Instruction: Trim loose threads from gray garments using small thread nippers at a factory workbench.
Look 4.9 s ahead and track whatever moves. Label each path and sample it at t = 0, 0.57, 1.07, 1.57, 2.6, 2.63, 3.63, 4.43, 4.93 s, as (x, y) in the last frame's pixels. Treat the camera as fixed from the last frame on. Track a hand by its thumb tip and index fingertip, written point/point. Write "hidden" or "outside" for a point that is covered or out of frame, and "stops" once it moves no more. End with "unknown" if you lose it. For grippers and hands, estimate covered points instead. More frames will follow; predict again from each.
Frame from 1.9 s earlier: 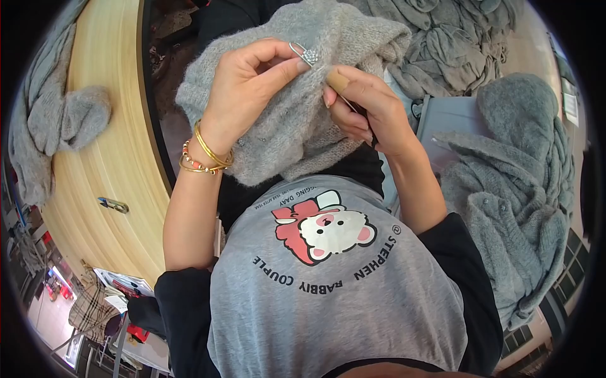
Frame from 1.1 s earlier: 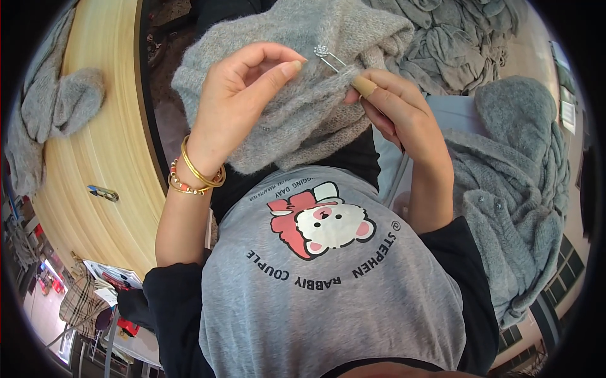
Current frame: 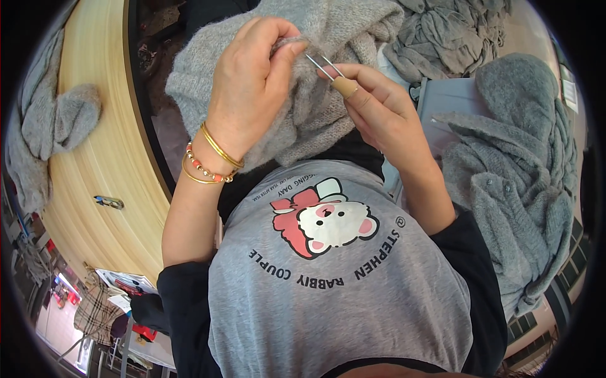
gray knit cardigan with jeweled buttons: (294, 76) (305, 64) (308, 67) (308, 68) (301, 72) (301, 72) (309, 57) (315, 62) (305, 67)
metal wire loop buttoning tool: (339, 81) (339, 81) (335, 81) (349, 72) (348, 78) (348, 78) (333, 90) (328, 93) (328, 87)
left hand: (298, 47)/(290, 38) (301, 51)/(296, 44) (309, 50)/(297, 44) (307, 36)/(303, 36) (295, 64)/(294, 59) (293, 64)/(291, 59) (284, 74)/(282, 66) (297, 60)/(301, 51) (303, 40)/(294, 36)
right hand: (345, 82)/(322, 72) (343, 86)/(323, 67) (342, 92)/(328, 64) (354, 77)/(333, 61) (362, 79)/(331, 76) (358, 83)/(328, 79) (336, 86)/(311, 89) (326, 89)/(306, 94) (330, 90)/(313, 84)

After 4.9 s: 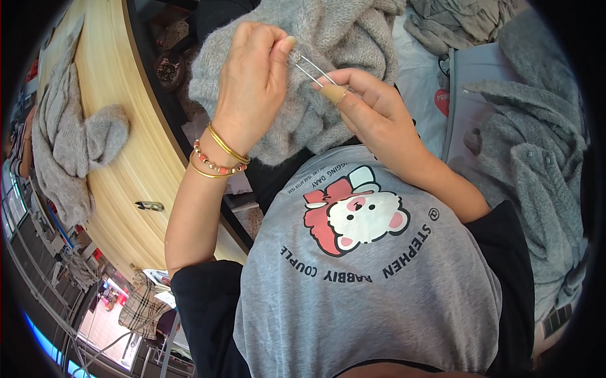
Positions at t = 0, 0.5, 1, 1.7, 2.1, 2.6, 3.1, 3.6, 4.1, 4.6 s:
gray knit cardigan with jeweled buttons: (301, 71) (301, 74) (305, 74) (304, 77) (300, 76) (296, 80) (289, 88) (282, 90) (283, 93) (289, 87)
metal wire loop buttoning tool: (329, 87) (337, 85) (338, 86) (336, 89) (334, 85) (347, 78) (341, 82) (333, 88) (335, 82) (334, 80)
left hand: (290, 43)/(281, 41) (300, 61)/(284, 58) (301, 69)/(289, 66) (293, 71)/(288, 64) (291, 55)/(290, 55) (292, 66)/(293, 61) (288, 72)/(291, 67) (276, 55)/(283, 54) (303, 46)/(304, 47) (304, 49)/(304, 52)
right hand: (331, 91)/(314, 85) (343, 94)/(323, 81) (339, 88)/(320, 84) (341, 88)/(320, 90) (338, 89)/(319, 88) (357, 81)/(335, 83) (356, 79)/(334, 77) (340, 89)/(321, 79) (340, 82)/(319, 88) (337, 85)/(318, 82)

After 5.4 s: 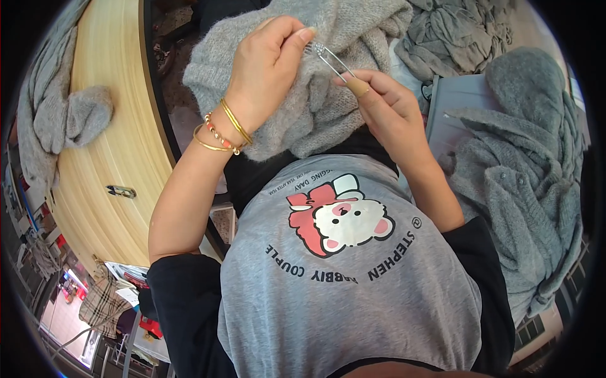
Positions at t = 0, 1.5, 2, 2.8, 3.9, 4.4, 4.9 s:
gray knit cardigan with jeweled buttons: (305, 76) (283, 93) (288, 88) (286, 67) hidden outside outside
metal wire loop buttoning tool: (350, 79) (355, 96) (336, 84) (371, 55) (551, 154) (438, 141) (121, 308)
left hand: (307, 34)/(303, 40) (290, 62)/(286, 62) (293, 57)/(307, 62) (275, 94)/(248, 27) unknown
right hand: (357, 84)/(338, 77) (364, 94)/(337, 100) (344, 84)/(324, 93) (384, 59)/(362, 64) (551, 169)/(542, 161) (444, 106)/(411, 95) (106, 316)/(135, 298)

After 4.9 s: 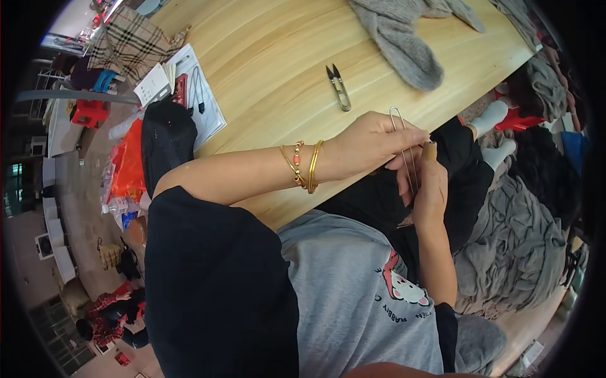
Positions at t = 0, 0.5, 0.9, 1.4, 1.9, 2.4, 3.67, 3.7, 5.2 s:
metal wire loop buttoning tool: (405, 151) (219, 57) hidden hidden hidden hidden hidden hidden hidden
small thread nippers with black blades: (338, 88) (338, 80) (344, 96) (396, 127) (463, 254) hidden (442, 304) (446, 304) (467, 242)
gray knit cardigan with jeweled buttons: hidden hidden hidden hidden hidden hidden (477, 192) (471, 185) (493, 215)
left hand: (419, 136)/(431, 151) (222, 68)/(216, 75) (318, 64)/(300, 62) (508, 217)/(503, 192) (497, 340)/(502, 339) outside (508, 99)/(511, 103) (486, 97)/(488, 97) (494, 219)/(502, 207)
right hand: (436, 149)/(396, 164) (336, 108)/(337, 87) (399, 116)/(400, 111) (445, 199)/(448, 192) (476, 307)/(475, 303) (446, 330)/(440, 328) (441, 301)/(446, 304) (446, 302)/(449, 306) (490, 241)/(485, 241)

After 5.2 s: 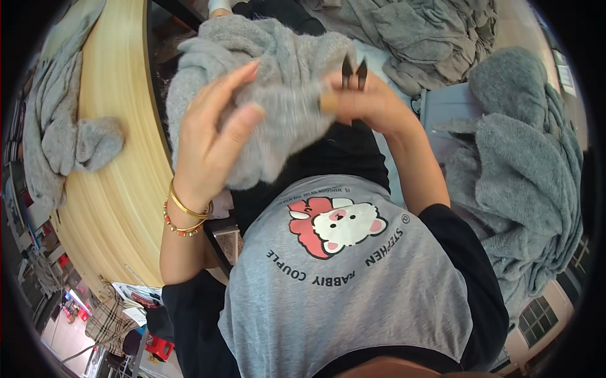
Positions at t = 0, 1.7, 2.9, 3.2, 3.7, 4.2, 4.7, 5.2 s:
small thread nippers with black blades: (353, 83) (432, 79) (345, 92) (334, 102) (341, 105) (354, 95) (338, 98) (323, 109)
gray knit cardigan with jeweled buttons: (260, 94) (291, 95) (290, 114) (289, 118) (287, 118) (279, 120) stops
left hand: (260, 108)/(250, 66) (211, 109)/(226, 98) (257, 114)/(259, 104) (248, 112)/(250, 101) (251, 118)/(241, 99) (197, 132)/(195, 121) (222, 116)/(234, 96) (261, 114)/(255, 106)
right hand: (327, 104)/(326, 108) (418, 66)/(398, 57) (322, 87)/(300, 77) (315, 100)/(293, 91) (323, 103)/(304, 114) (336, 87)/(314, 89) (319, 97)/(303, 102) (305, 114)/(293, 101)

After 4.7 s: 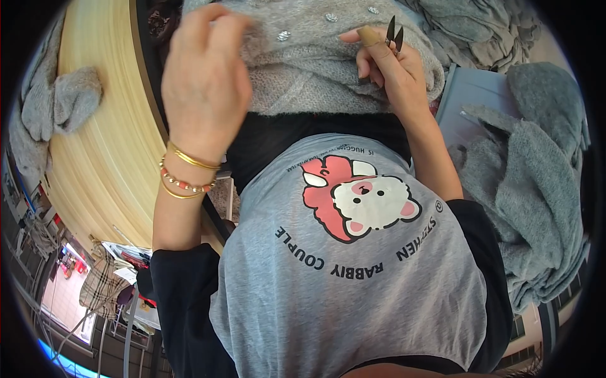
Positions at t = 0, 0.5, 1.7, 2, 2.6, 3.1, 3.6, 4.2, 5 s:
small thread nippers with black blades: (393, 43) (369, 52) (297, 54) (292, 56) (291, 53) (357, 72) (385, 66) (393, 52) (382, 46)
gray knit cardigan with jeweled buttons: (308, 57) (309, 61) (299, 73) (303, 72) (309, 66) (338, 35) (332, 41) (325, 40) (332, 44)
left hand: (223, 42)/(245, 15) (282, 46)/(274, 34) (257, 47)/(257, 50) (254, 51)/(261, 47) (265, 48)/(265, 40) (325, 7)/outside (319, 23)/(313, 9) (198, 47)/(206, 28) (301, 68)/(337, 42)
right hand: (369, 35)/(342, 39) (343, 54)/(328, 35) (298, 62)/(292, 37) (294, 64)/(292, 45) (300, 62)/(291, 43) (356, 81)/(345, 53) (376, 76)/(370, 47) (383, 66)/(378, 34) (382, 59)/(373, 33)

